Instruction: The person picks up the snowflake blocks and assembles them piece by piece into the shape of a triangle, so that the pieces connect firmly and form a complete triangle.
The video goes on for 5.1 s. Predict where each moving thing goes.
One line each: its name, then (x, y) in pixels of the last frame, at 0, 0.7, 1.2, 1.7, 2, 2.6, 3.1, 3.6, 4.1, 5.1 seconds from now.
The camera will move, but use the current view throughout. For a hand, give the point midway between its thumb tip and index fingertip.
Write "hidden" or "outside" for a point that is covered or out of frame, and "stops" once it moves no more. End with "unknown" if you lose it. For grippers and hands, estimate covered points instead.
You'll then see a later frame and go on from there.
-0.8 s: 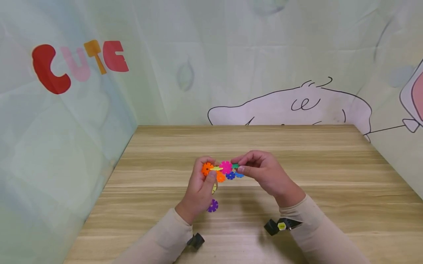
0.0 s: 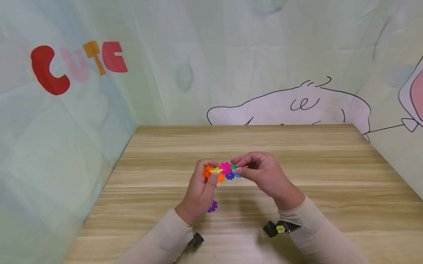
light blue snowflake block: (238, 175) (238, 175) (238, 174) (245, 185) (244, 184) (241, 160) (240, 163) (239, 165) (240, 165) (242, 161)
left hand: (211, 168) (203, 163) (203, 163) (205, 163) (204, 163) (204, 163) (205, 165) (206, 166) stops
right hand: (228, 169) (230, 163) (231, 177) (238, 185) (236, 183) (234, 159) (232, 161) (232, 163) (232, 163) (235, 160)

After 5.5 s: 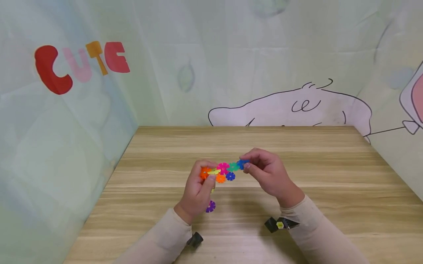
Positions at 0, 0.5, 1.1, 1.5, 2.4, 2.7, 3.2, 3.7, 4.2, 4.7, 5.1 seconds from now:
teal snowflake block: (233, 166) (233, 167) (232, 165) (230, 165) (230, 166) (230, 166) stops
light blue snowflake block: (243, 164) (242, 164) (241, 163) (238, 162) stops
dark blue snowflake block: (231, 176) (231, 176) (231, 176) (231, 176) (237, 187) (241, 193) (248, 158) (246, 159) stops
left hand: (207, 170) (207, 171) (207, 168) (204, 166) stops
right hand: (235, 162) (234, 163) (233, 160) (232, 165) (230, 188) (234, 191) (238, 158) (237, 157) (236, 161) (236, 159) (234, 171)

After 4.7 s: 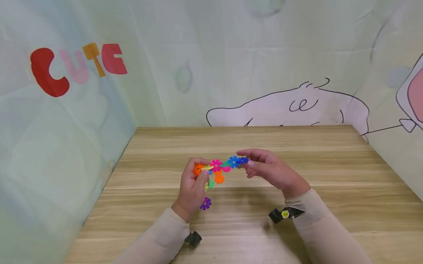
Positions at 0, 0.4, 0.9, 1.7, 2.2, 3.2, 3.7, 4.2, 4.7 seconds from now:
brown snowflake block: hidden hidden (241, 169) (246, 187) (250, 156) (248, 158) (251, 161) (256, 165) hidden
left hand: (201, 166) (200, 166) (201, 166) (200, 164) (198, 163) (198, 165) (199, 162) (203, 160) (193, 156)
right hand: (234, 159) (232, 172) (233, 176) (239, 183) (243, 155) (241, 157) (230, 161) (230, 166) (232, 164)

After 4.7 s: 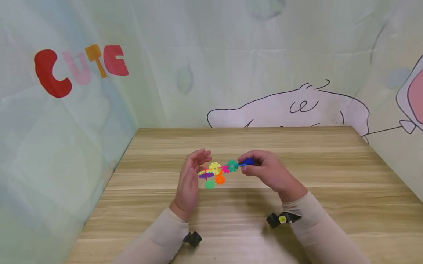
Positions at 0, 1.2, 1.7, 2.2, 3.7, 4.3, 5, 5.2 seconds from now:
multicolored snowflake block assembly: (221, 168) (212, 184) (212, 190) (212, 190) (209, 187) (212, 189) stops
teal snowflake block: (232, 166) (224, 187) (223, 196) (222, 197) (221, 192) (223, 195) stops
light blue snowflake block: (242, 165) (232, 187) (231, 199) (230, 199) (229, 193) (232, 197) stops
dark blue snowflake block: (249, 162) hidden (240, 202) (238, 203) (238, 195) (239, 199) stops
brown snowflake block: hidden hidden (247, 205) (246, 205) (246, 196) (247, 200) stops
pink snowflake block: (225, 169) (225, 169) (225, 169) (225, 169) (233, 181) (220, 158) (217, 163) (216, 164)
left hand: (194, 156) (194, 152) (198, 154) (198, 154) (191, 153) (197, 158) (200, 162) (201, 162)
right hand: (232, 165) (225, 185) (226, 172) (222, 169) (226, 179) (212, 158) (208, 165) (208, 165)

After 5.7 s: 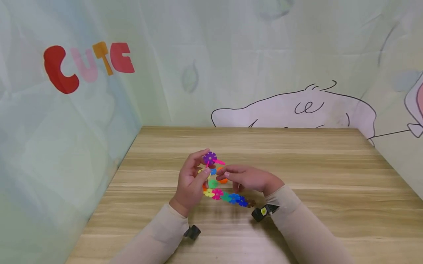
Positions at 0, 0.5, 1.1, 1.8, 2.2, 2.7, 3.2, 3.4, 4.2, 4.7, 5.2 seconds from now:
brown snowflake block: (251, 203) (252, 204) (251, 202) (252, 197) (251, 194) (253, 195) (253, 199) (253, 198) (252, 193) stops
light green snowflake block: (213, 184) (213, 184) (237, 183) (237, 184) (230, 161) (227, 159) (227, 161) stops
orange snowflake block: (223, 181) (223, 181) (223, 181) (223, 181) (223, 181) (223, 181) (223, 181) (223, 181) (223, 181) (231, 183) (236, 184)
right hand: (213, 174) (210, 181) (228, 181) (231, 182) (223, 160) (222, 159) (222, 162) (221, 163) (222, 168) (224, 182) (230, 183)

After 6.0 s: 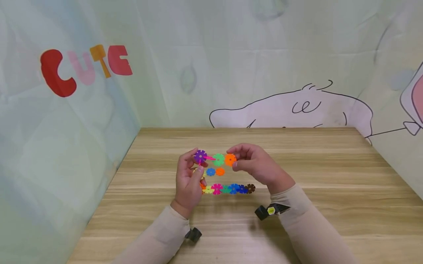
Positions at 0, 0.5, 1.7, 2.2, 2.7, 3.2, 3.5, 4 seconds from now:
brown snowflake block: (251, 188) (250, 187) (251, 191) (251, 192) (250, 190) (241, 182) (242, 184) (244, 185)
pink snowflake block: (210, 158) (208, 156) (210, 158) (210, 159) (209, 159) (208, 164) (209, 166) (210, 167)
left hand: (192, 157) (191, 157) (193, 159) (193, 160) (194, 159) (202, 161) (204, 163) (205, 164)

